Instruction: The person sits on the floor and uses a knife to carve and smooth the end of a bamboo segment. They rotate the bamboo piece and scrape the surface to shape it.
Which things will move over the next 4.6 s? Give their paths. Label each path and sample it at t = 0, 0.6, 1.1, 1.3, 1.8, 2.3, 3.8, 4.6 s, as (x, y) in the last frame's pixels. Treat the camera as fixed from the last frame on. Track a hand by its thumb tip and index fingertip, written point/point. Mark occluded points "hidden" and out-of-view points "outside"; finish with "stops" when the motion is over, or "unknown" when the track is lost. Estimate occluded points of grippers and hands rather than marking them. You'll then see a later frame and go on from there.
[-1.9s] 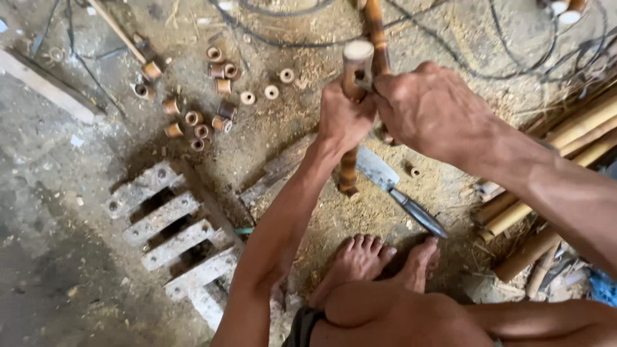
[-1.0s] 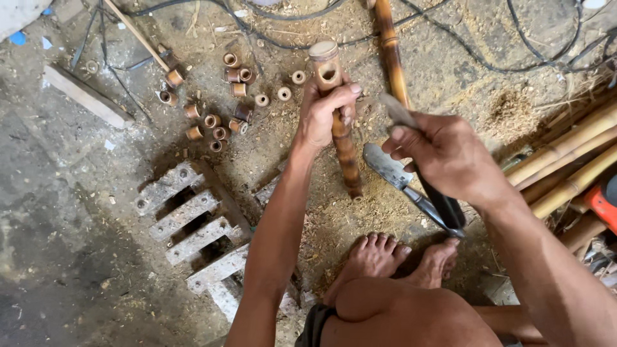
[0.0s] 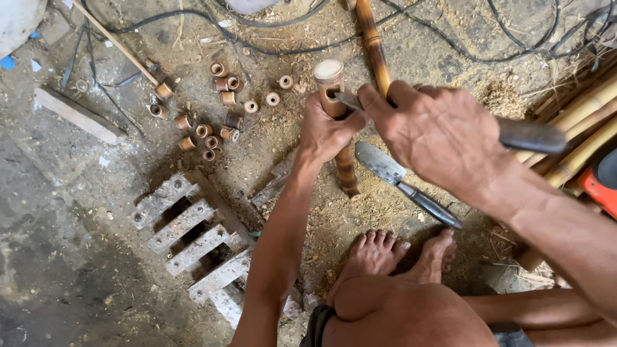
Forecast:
scorched bamboo tube with side hole: (340, 137) (351, 136) (352, 131) (353, 138) (356, 134) (353, 139) (358, 131) (344, 132)
carving knife with long dark handle: (453, 123) (417, 135) (447, 131) (421, 141) (502, 97) (495, 85) (497, 118) (440, 156)
left hand: (364, 115)/(357, 117) (371, 103)/(363, 109) (378, 98)/(369, 104) (372, 108)/(368, 104) (383, 96)/(380, 102) (379, 96)/(371, 110) (381, 95)/(376, 94) (367, 100)/(364, 99)
right hand: (394, 106)/(375, 90) (370, 107)/(376, 131) (394, 111)/(393, 135) (372, 115)/(375, 136) (417, 109)/(392, 77) (379, 92)/(402, 92) (402, 108)/(392, 70) (390, 110)/(375, 106)

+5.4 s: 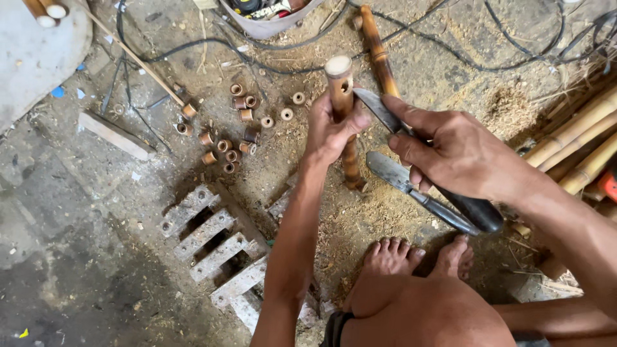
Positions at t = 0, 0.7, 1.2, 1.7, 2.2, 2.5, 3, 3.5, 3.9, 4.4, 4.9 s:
scorched bamboo tube with side hole: (347, 130) (354, 136) (359, 133) (371, 128) (367, 131) (362, 130) (350, 134) (351, 147) (352, 142) (353, 146) (354, 148)
carving knife with long dark handle: (434, 166) (497, 150) (461, 154) (505, 138) (472, 165) (459, 156) (431, 151) (432, 164) (431, 171) (454, 177) (443, 172)
left hand: (364, 117)/(360, 109) (384, 113)/(367, 116) (390, 109)/(377, 96) (394, 101)/(388, 96) (397, 114)/(382, 102) (389, 107)/(379, 98) (383, 107)/(367, 106) (373, 109)/(360, 109) (379, 124)/(372, 121) (384, 131)/(369, 123) (377, 122)/(375, 118)
right hand: (397, 147)/(387, 104) (406, 131)/(387, 126) (408, 127)/(389, 103) (430, 127)/(438, 151) (415, 134)/(400, 109) (410, 132)/(394, 110) (408, 127)/(409, 85) (403, 143)/(404, 106) (389, 148)/(381, 128) (402, 151)/(385, 129) (398, 150)/(385, 123)

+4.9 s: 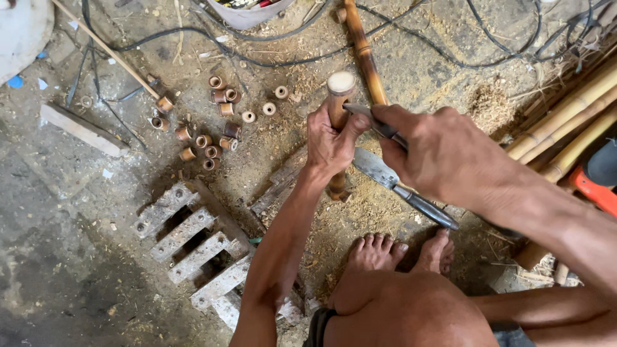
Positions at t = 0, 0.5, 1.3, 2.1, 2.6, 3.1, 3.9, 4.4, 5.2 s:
carving knife with long dark handle: (429, 169) (457, 181) (409, 164) (411, 167) (409, 156) (462, 128) (455, 141) (430, 148) (479, 114)
left hand: (362, 117)/(361, 112) (369, 132)/(359, 104) (359, 117)/(351, 110) (354, 118)/(351, 112) (360, 116)/(353, 113) (374, 130)/(355, 124) (373, 116)/(362, 116) (370, 112)/(363, 106) (364, 125)/(357, 125)
right hand: (384, 145)/(371, 117) (390, 149)/(373, 124) (386, 143)/(386, 106) (365, 140)/(370, 144) (374, 136)/(373, 89) (399, 116)/(364, 92) (378, 116)/(390, 132) (370, 117)/(375, 144) (366, 115)/(405, 140)

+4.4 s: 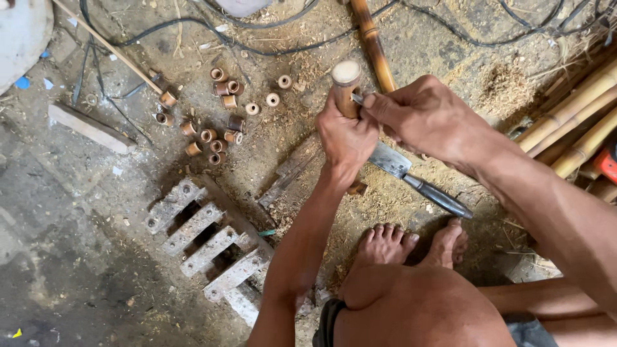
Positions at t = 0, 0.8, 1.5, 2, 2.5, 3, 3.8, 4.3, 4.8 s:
scorched bamboo tube with side hole: (351, 135) (347, 139) (345, 122) (312, 162) (352, 160) (357, 143) (354, 158) (352, 160) (343, 147)
carving knife with long dark handle: (439, 140) (494, 101) (455, 137) (463, 159) hidden hidden (470, 169) (470, 169) (458, 158)
small bamboo cup piece: hidden hidden (427, 151) (427, 151) (406, 96) (386, 58) (381, 57) (380, 61) (357, 57)
left hand: (375, 101)/(367, 95) (369, 114)/(362, 115) (361, 88)/(343, 83) (364, 122)/(358, 80) (355, 92)/(365, 86) (359, 75)/(357, 52) (370, 87)/(373, 68) (371, 89)/(380, 85) (353, 85)/(352, 88)
right hand: (375, 108)/(380, 135) (370, 105)/(412, 131) (420, 99)/(407, 108) (449, 148)/(449, 121) (403, 111)/(414, 87) (389, 78)/(403, 55) (383, 68)/(388, 59) (383, 76)/(386, 60) (427, 138)/(439, 137)

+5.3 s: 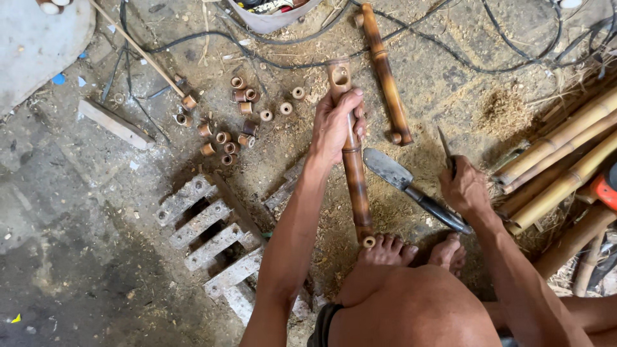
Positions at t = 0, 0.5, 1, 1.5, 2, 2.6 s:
scorched bamboo tube with side hole: (352, 154) (339, 164) (335, 193) (342, 195) stops
carving knife with long dark handle: (459, 173) (423, 166) (399, 172) (402, 177) (400, 176) (401, 159)
small bamboo cup piece: (352, 70) (339, 68) stops
left hand: (361, 91)/(359, 96) (343, 106)/(349, 105) (351, 142)/(350, 145) (362, 148)/(355, 165) stops
right hand: (441, 174)/(447, 165) (408, 152)/(414, 124) (385, 166)/(375, 151) (382, 167)/(375, 161) (394, 167)/(386, 158) (376, 153)/(373, 155)

